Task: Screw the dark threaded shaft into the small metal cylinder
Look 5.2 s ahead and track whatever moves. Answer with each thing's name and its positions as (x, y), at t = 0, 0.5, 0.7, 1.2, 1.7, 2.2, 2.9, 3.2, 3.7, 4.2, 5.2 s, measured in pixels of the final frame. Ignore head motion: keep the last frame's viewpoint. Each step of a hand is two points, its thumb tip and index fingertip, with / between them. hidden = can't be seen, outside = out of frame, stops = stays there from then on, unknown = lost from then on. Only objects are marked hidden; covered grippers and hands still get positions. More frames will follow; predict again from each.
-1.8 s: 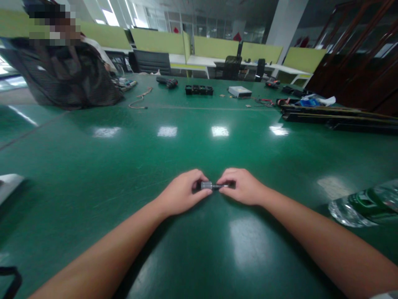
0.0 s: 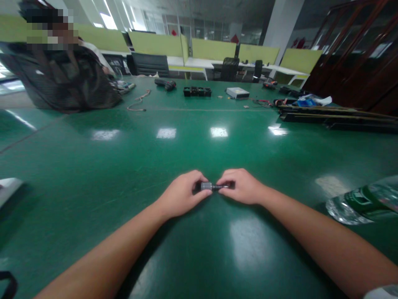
right hand: (221, 191)/(216, 190) (224, 191)/(221, 190) (226, 191)/(223, 190) (228, 191)/(226, 189) (233, 189)/(231, 187) (232, 190)/(230, 187) (220, 192)/(214, 187) (218, 191)/(214, 188) (219, 191)/(213, 189) (219, 192)/(214, 190) (220, 193)/(216, 191)

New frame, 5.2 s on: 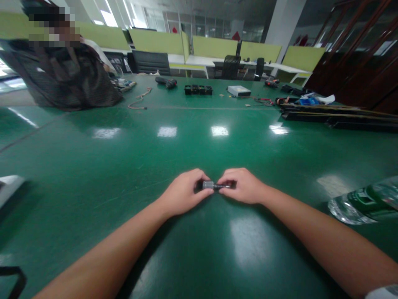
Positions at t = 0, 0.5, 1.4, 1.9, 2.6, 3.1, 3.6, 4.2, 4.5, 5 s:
right hand: (221, 191)/(217, 189) (222, 191)/(219, 189) (227, 190)/(223, 188) (228, 190)/(226, 188) (236, 186)/(236, 185) (227, 193)/(216, 182) (223, 192)/(217, 185) (221, 192)/(216, 188) stops

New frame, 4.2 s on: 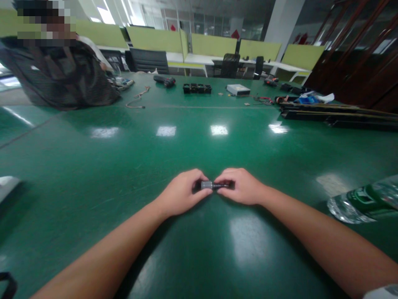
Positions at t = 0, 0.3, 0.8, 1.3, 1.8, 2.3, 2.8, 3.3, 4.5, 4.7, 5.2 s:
right hand: (220, 192)/(215, 188) (219, 192)/(216, 189) (220, 191)/(218, 189) (223, 191)/(220, 189) (227, 191)/(224, 189) (228, 191)/(225, 189) (230, 191)/(227, 189) (234, 190)/(232, 188) (224, 191)/(216, 184) (220, 193)/(214, 188) (218, 192)/(213, 188)

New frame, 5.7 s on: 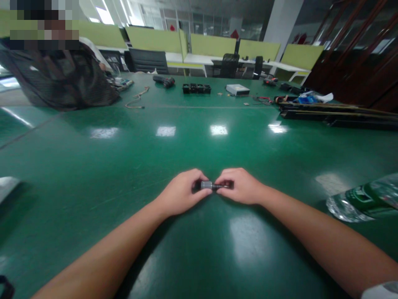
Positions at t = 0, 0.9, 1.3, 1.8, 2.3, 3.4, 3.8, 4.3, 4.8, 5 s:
right hand: (219, 192)/(215, 189) (223, 191)/(220, 190) (226, 191)/(223, 189) (229, 190)/(227, 187) (234, 186)/(233, 183) (222, 191)/(214, 182) (219, 190)/(214, 186) stops

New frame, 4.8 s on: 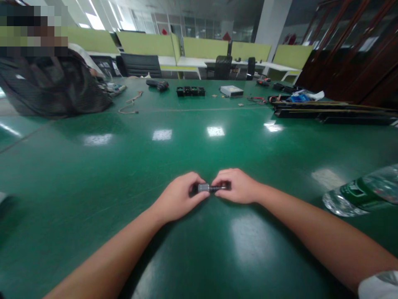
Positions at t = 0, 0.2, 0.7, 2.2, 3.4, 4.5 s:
right hand: (217, 195)/(213, 191) (218, 195)/(213, 191) (218, 195)/(215, 191) (223, 194)/(224, 191) (222, 193)/(212, 181) (215, 193)/(211, 190)

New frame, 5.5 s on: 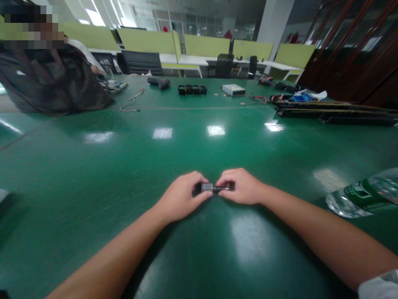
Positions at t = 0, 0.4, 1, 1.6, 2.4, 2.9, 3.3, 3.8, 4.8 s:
right hand: (222, 194)/(218, 191) (223, 194)/(218, 192) (221, 195)/(219, 192) (223, 194)/(222, 192) (224, 194)/(224, 192) (225, 194)/(224, 192) (226, 194)/(225, 192) (229, 192)/(228, 191) (225, 194)/(216, 184)

